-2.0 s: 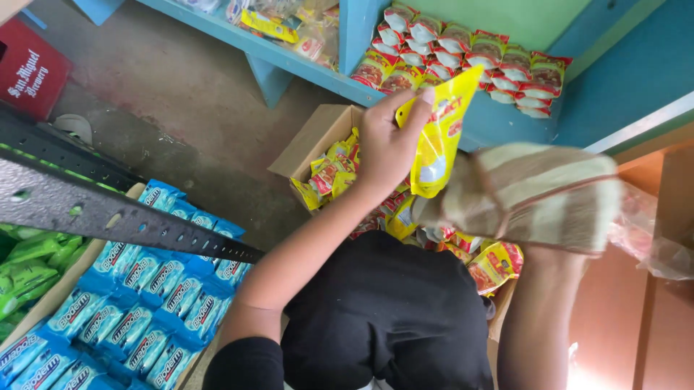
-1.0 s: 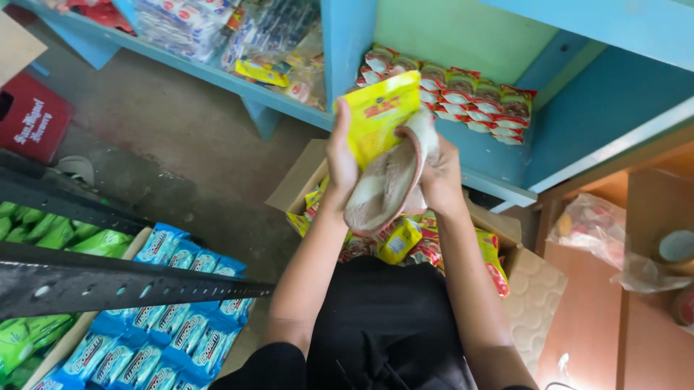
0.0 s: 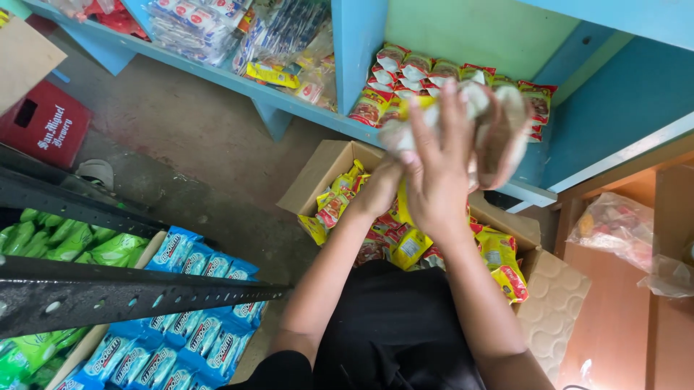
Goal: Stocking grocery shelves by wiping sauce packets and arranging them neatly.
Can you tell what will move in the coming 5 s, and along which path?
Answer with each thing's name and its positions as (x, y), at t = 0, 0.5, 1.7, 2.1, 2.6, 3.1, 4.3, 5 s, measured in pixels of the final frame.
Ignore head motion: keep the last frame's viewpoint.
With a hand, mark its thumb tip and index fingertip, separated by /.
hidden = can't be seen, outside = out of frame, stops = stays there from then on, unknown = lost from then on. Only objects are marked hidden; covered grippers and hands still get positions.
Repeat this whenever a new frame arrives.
yellow Select soy sauce pouch: (406, 173) (405, 140) (383, 120) (386, 125) (357, 121) (431, 166) (418, 159) (423, 188)
brown and white striped cloth: (477, 130) (442, 143) (419, 158) (422, 195) (443, 126) (463, 129) (508, 143) (477, 161)
left hand: (410, 154)/(423, 131) (371, 133)/(411, 131) (345, 112)/(343, 75) (364, 139)/(379, 115) (345, 123)/(373, 105) (420, 179)/(407, 215) (406, 151)/(434, 148) (429, 173)/(443, 185)
right hand: (402, 145)/(409, 101) (410, 190)/(410, 174) (403, 173)/(415, 140) (425, 152)/(427, 141) (397, 174)/(438, 118) (446, 147)/(451, 113) (549, 151)/(538, 128) (468, 140)/(474, 126)

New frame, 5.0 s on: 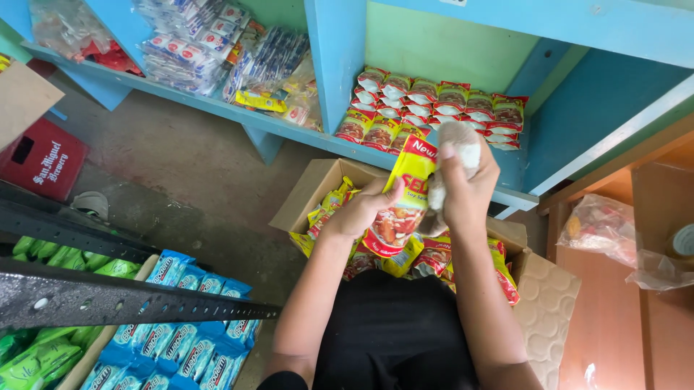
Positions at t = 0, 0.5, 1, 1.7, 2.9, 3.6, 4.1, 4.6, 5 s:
yellow Select soy sauce pouch: (404, 196) (348, 139) (357, 155) (343, 132) (355, 143) (354, 146) (353, 150) (341, 147) (332, 145)
brown and white striped cloth: (452, 168) (384, 189) (414, 209) (399, 181) (382, 196) (412, 199) (411, 198) (411, 189) (404, 197)
left hand: (408, 181)/(424, 192) (338, 154)/(359, 132) (327, 164)/(351, 135) (376, 159)/(367, 139) (346, 144)/(357, 140) (388, 167)/(361, 139) (383, 161)/(361, 139) (378, 164)/(351, 144) (374, 163)/(346, 143)
right hand: (441, 149)/(447, 136) (377, 182)/(380, 153) (383, 184)/(386, 169) (385, 175)/(420, 128) (380, 187)/(380, 171) (403, 183)/(403, 172) (411, 185)/(406, 174) (410, 179)/(408, 174) (401, 188)/(397, 162)

